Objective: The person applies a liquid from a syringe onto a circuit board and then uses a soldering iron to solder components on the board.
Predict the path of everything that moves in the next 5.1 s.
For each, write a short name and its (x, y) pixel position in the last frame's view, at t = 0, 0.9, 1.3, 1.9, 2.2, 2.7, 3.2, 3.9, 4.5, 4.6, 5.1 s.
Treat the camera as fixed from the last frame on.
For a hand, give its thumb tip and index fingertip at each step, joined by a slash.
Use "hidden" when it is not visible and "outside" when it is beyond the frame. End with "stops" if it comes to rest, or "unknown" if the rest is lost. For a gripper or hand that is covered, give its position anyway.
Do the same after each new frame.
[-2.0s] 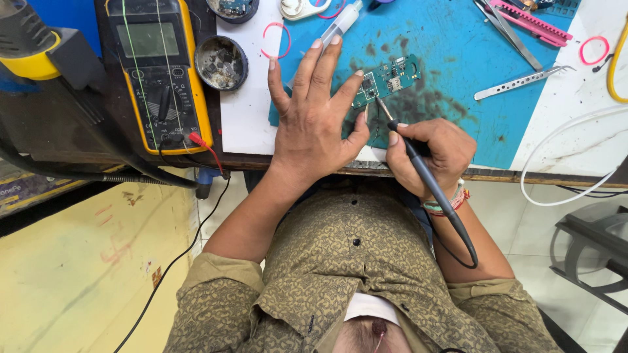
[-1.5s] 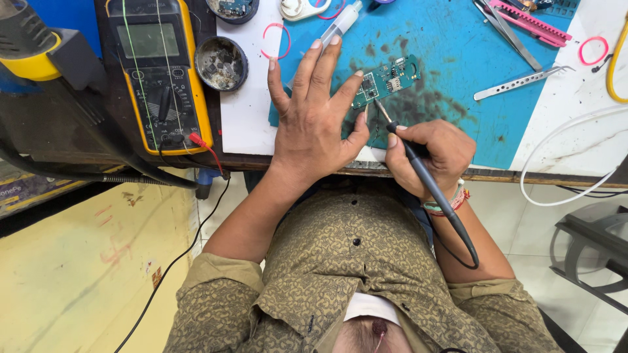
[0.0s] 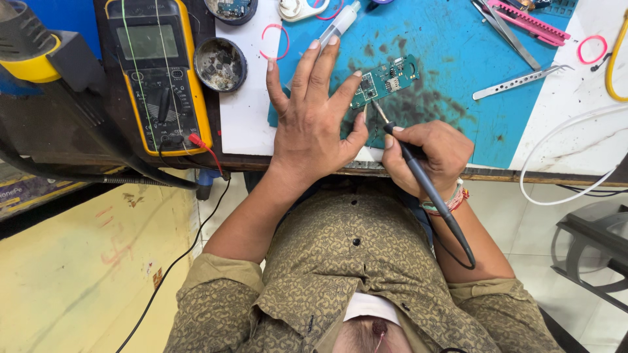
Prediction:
right hand: (390, 136)/(401, 134) (391, 137)/(401, 135) (391, 136)/(402, 134) (393, 134)/(406, 133) (396, 133)/(406, 131) (396, 132)/(404, 129) (396, 132)/(404, 129) (400, 129)/(412, 126) (390, 128)/(401, 122) stops

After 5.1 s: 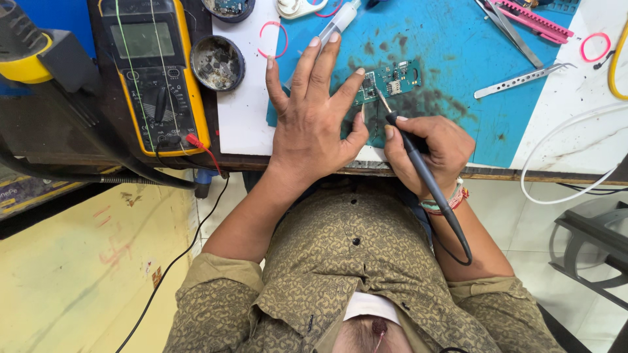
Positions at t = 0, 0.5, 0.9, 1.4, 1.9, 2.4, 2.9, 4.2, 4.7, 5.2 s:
dark blue soldering iron: (417, 161) (417, 160) (416, 165) (416, 165) (421, 164) (440, 157) (433, 152) (430, 179) stops
green circuit board: (385, 83) (385, 83) (385, 83) (385, 83) (384, 83) (385, 84) (376, 97) (368, 88) stops
left hand: (363, 118)/(358, 75) (363, 118)/(358, 75) (363, 117)/(359, 75) (363, 117)/(359, 75) (362, 117)/(359, 75) (361, 118)/(358, 75) (366, 126)/(355, 100) (369, 124)/(364, 112) stops
right hand: (391, 129)/(403, 123) (389, 128)/(400, 122) (388, 130)/(398, 125) (388, 130)/(397, 125) (396, 130)/(407, 126) (415, 117)/(428, 112) (415, 111)/(424, 99) (407, 144)/(417, 140) stops

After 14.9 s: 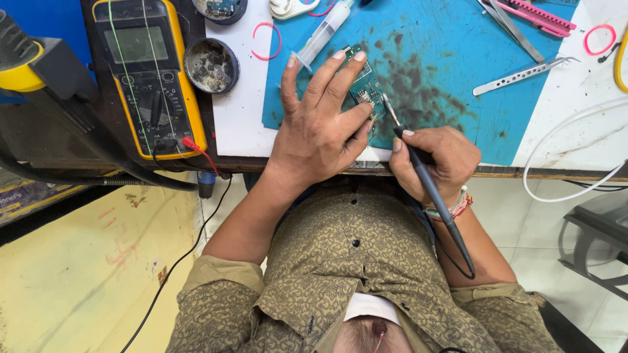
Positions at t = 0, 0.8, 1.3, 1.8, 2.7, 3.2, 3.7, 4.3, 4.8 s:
green circuit board: (363, 86) (364, 87) (364, 88) (363, 87) (374, 87) (379, 83) stops
left hand: (368, 125)/(363, 113) (368, 125)/(365, 113) (368, 125)/(363, 113) (367, 125)/(363, 112) (363, 128)/(366, 76) (360, 128)/(349, 96) stops
right hand: (399, 139)/(409, 136) (399, 138)/(409, 135) (397, 139)/(407, 135) (402, 135)/(414, 131) (411, 136)/(420, 116) (392, 148)/(401, 143) (395, 145)/(404, 139) (390, 148)/(399, 142) (401, 144)/(411, 138)

